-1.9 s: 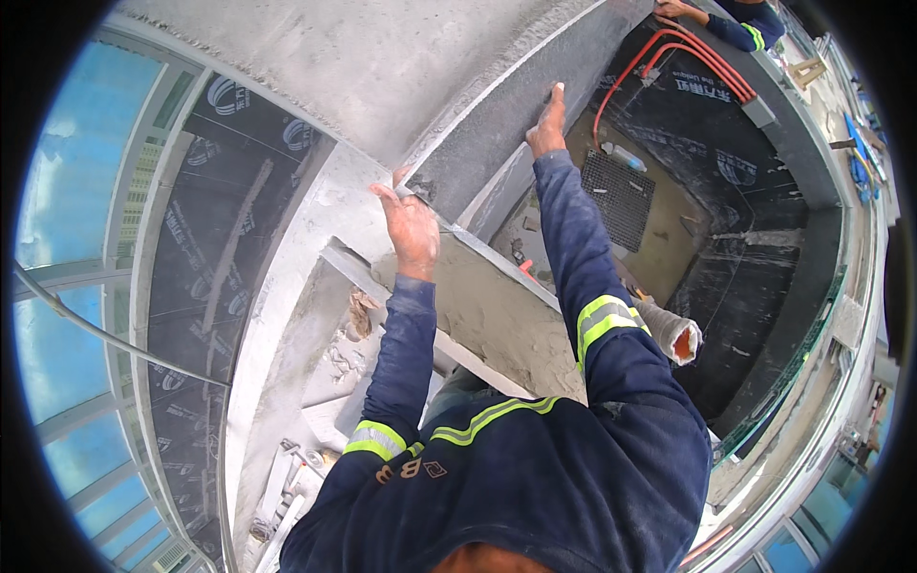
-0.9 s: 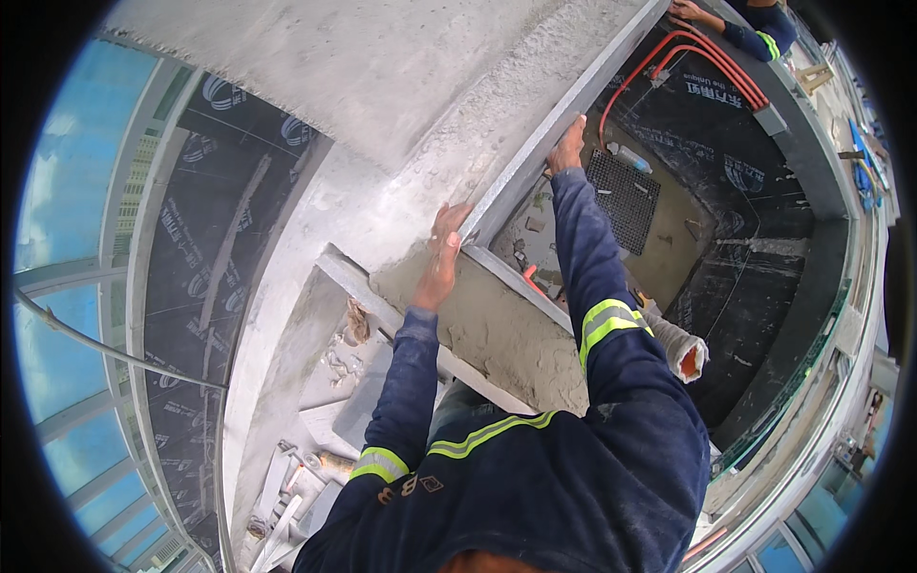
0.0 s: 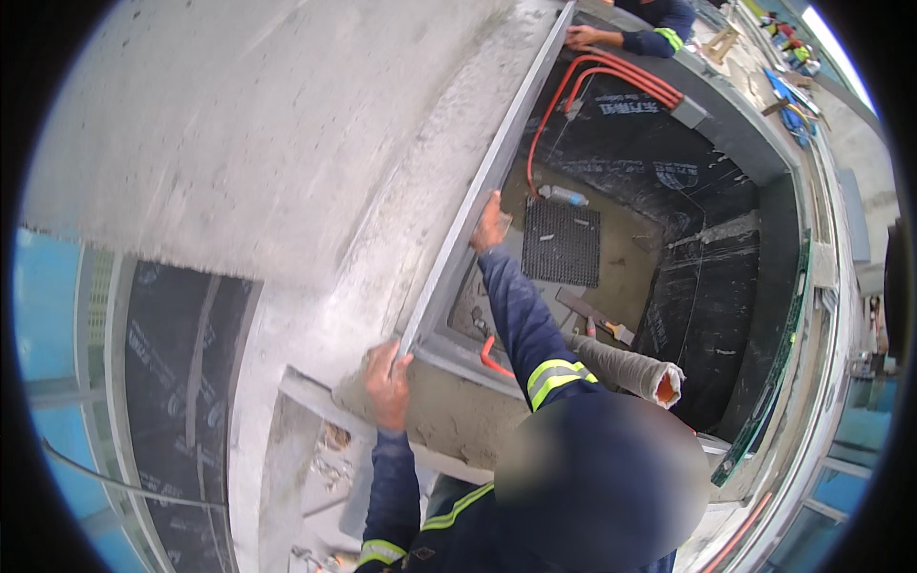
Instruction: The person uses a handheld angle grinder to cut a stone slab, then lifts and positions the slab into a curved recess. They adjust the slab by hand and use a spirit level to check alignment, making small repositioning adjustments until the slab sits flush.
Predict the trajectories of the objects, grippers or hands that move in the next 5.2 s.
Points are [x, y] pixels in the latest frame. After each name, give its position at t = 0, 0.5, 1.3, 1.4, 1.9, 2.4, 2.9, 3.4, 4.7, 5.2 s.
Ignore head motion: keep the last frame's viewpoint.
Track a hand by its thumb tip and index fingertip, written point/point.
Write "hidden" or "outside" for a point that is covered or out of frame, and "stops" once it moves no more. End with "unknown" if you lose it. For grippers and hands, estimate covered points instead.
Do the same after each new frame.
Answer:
long dark gray stone slab: [484, 193] [490, 182] [481, 176] [482, 174] [486, 172] [488, 176] [486, 177] [493, 177] [490, 164] [473, 201]
left hand: [407, 354]/[396, 345] [402, 347]/[390, 338] [413, 342]/[396, 335] [412, 340]/[394, 334] [410, 338]/[398, 334] [416, 338]/[402, 338] [417, 338]/[403, 337] [425, 333]/[407, 330] [418, 328]/[398, 310] [423, 328]/[403, 309]
right hand: [496, 192]/[478, 194] [497, 192]/[479, 200] [491, 196]/[469, 200] [489, 197]/[467, 202] [484, 190]/[462, 197] [488, 196]/[466, 199] [485, 200]/[464, 205] [494, 201]/[472, 208] [462, 237]/[442, 244] [476, 243]/[444, 252]

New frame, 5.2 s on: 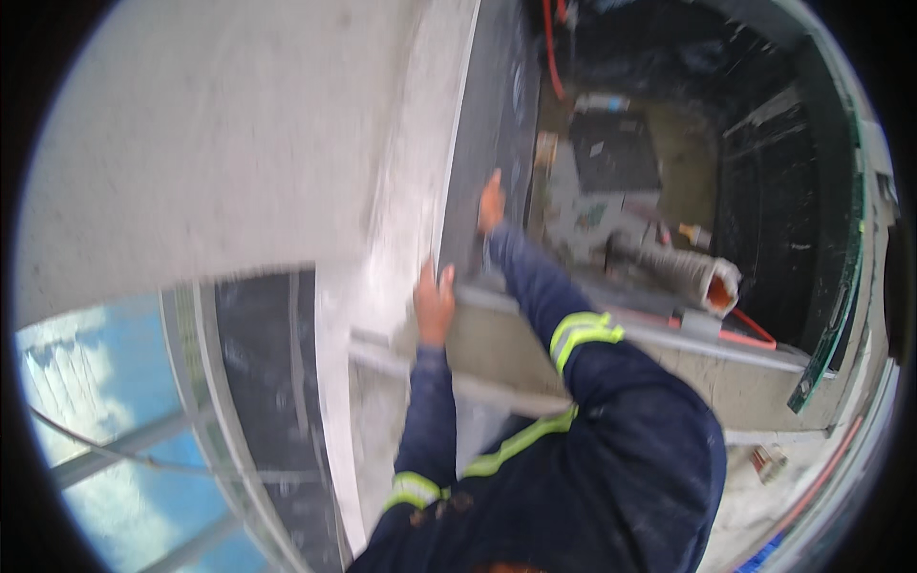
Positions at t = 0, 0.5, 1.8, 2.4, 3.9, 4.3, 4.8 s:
long dark gray stone slab: [474, 136] [470, 160] [491, 130] [483, 106] [484, 91] [484, 90] [477, 86]
left hand: [452, 269]/[432, 256] [440, 294]/[434, 287] [446, 288]/[437, 272] [437, 294]/[430, 285] [441, 257]/[420, 230] [441, 260]/[423, 230] [434, 267]/[422, 241]
right hand: [499, 174]/[472, 191] [498, 175]/[487, 189] [506, 164]/[490, 169] [487, 179]/[484, 193] [437, 171]/[463, 160] [491, 255]/[505, 261] [482, 290]/[492, 284]

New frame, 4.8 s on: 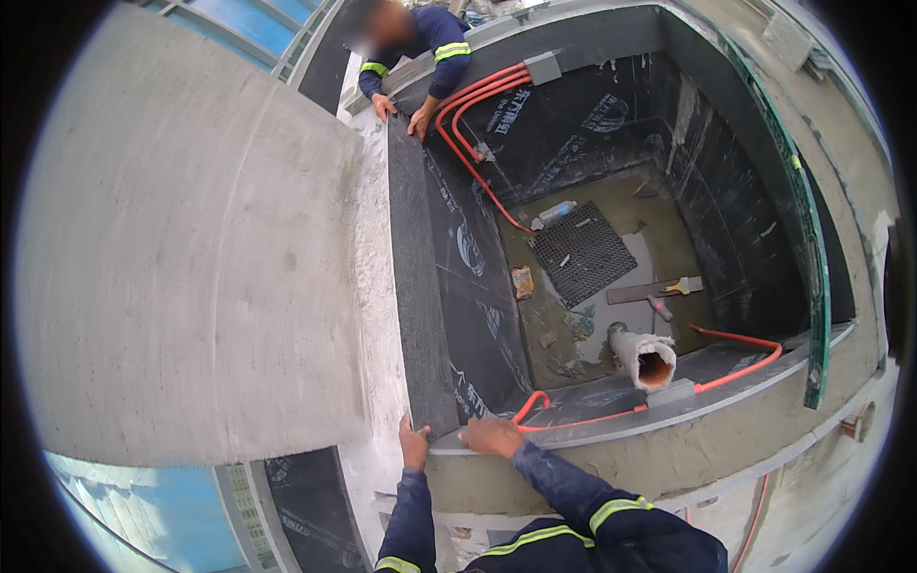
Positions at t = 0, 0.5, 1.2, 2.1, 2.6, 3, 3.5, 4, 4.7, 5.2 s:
long dark gray stone slab: [415, 272] [405, 267] [413, 268] [436, 267] [430, 284] [433, 285] [432, 279] [426, 273] [414, 292] [427, 299]
left hand: [428, 429]/[414, 411] [424, 435]/[414, 419] [428, 435]/[414, 419] [448, 421]/[432, 406] [445, 430]/[430, 415] [441, 430]/[425, 415] [442, 430]/[426, 415] [435, 424]/[423, 412] [417, 434]/[412, 423] [416, 460]/[422, 455]
right hand: [461, 440]/[474, 432] [459, 468]/[463, 452] [462, 467]/[472, 450] [464, 296]/[462, 306] [463, 304]/[456, 317] [463, 306]/[453, 322] [462, 304]/[454, 318] [452, 318]/[466, 328] [398, 365]/[417, 327] [424, 339]/[440, 309]

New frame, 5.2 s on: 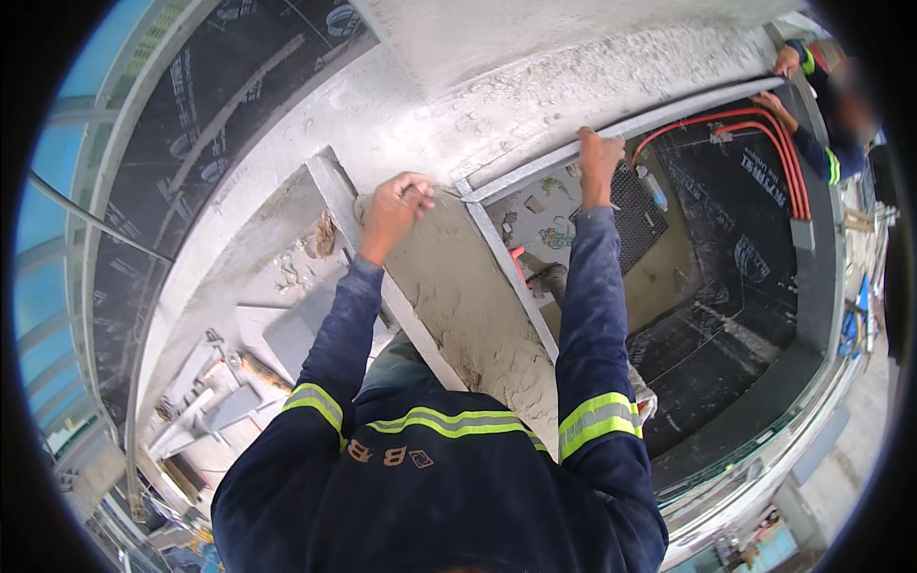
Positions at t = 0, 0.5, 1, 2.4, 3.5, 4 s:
long dark gray stone slab: [630, 129] [613, 135] [625, 129] [638, 129] [656, 118] [653, 118]
left hand: [424, 185]/[429, 184] [457, 210]/[457, 202] [433, 183]/[437, 178] [463, 207]/[474, 182] [506, 177]/[510, 138] [503, 176]/[508, 136]
right hand: [582, 131]/[613, 138] [495, 162]/[512, 172] [507, 163]/[520, 171] [501, 260]/[519, 255] [489, 256]/[502, 252] [490, 254]/[504, 251]

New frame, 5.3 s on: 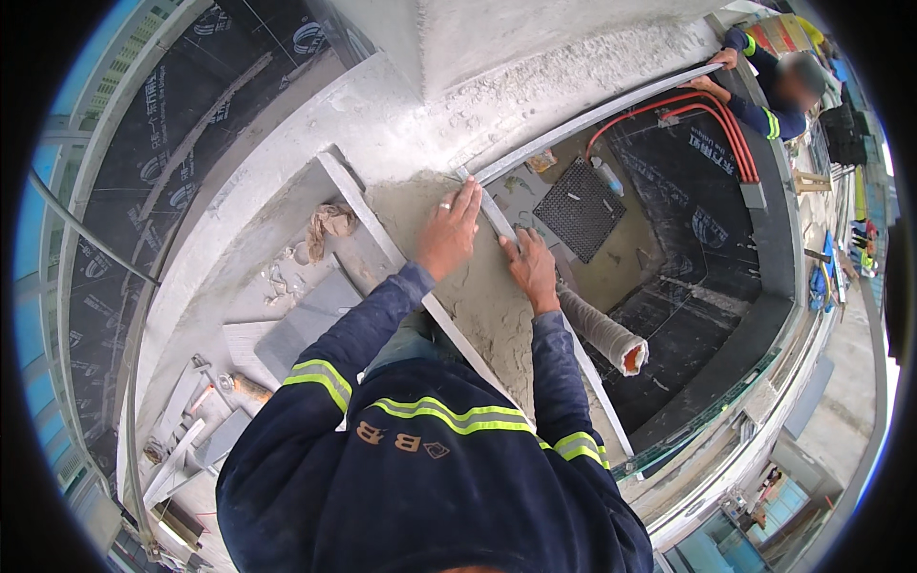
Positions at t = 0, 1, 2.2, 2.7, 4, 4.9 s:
long dark gray stone slab: [595, 116] [605, 113] [587, 117] [599, 115] [565, 112] [548, 113]
left hand: [477, 224]/[479, 192] [421, 250]/[419, 245] [462, 200]/[459, 191] [487, 190]/[474, 175] [460, 192]/[469, 186] [471, 187]/[472, 188]
right hand: [503, 240]/[518, 232] [514, 215]/[514, 225] [532, 158]/[508, 163] [525, 157]/[507, 146] unknown

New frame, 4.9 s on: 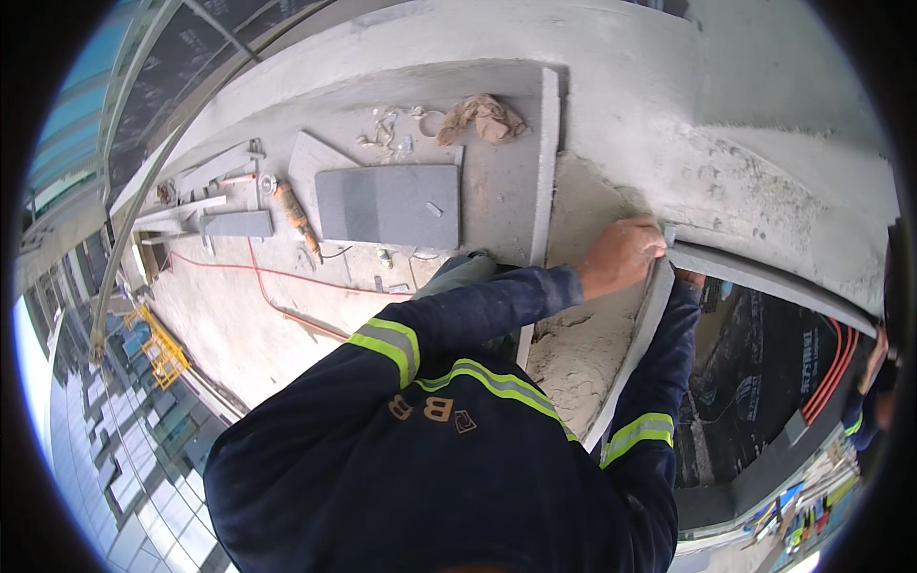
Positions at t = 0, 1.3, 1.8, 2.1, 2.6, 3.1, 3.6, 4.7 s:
long dark gray stone slab: [781, 282] hidden hidden hidden hidden [749, 278] [769, 404] [769, 404]
small gray stone shim: [434, 209] [414, 177] [663, 228] [666, 237] [664, 235] [667, 231] hidden hidden
left hand: [660, 250]/[660, 248] [415, 182]/[413, 184] [664, 215]/[664, 208] [663, 226]/[660, 222] [660, 226]/[659, 217] [656, 215]/[664, 207] [640, 242]/[673, 229] [543, 353]/[551, 338]

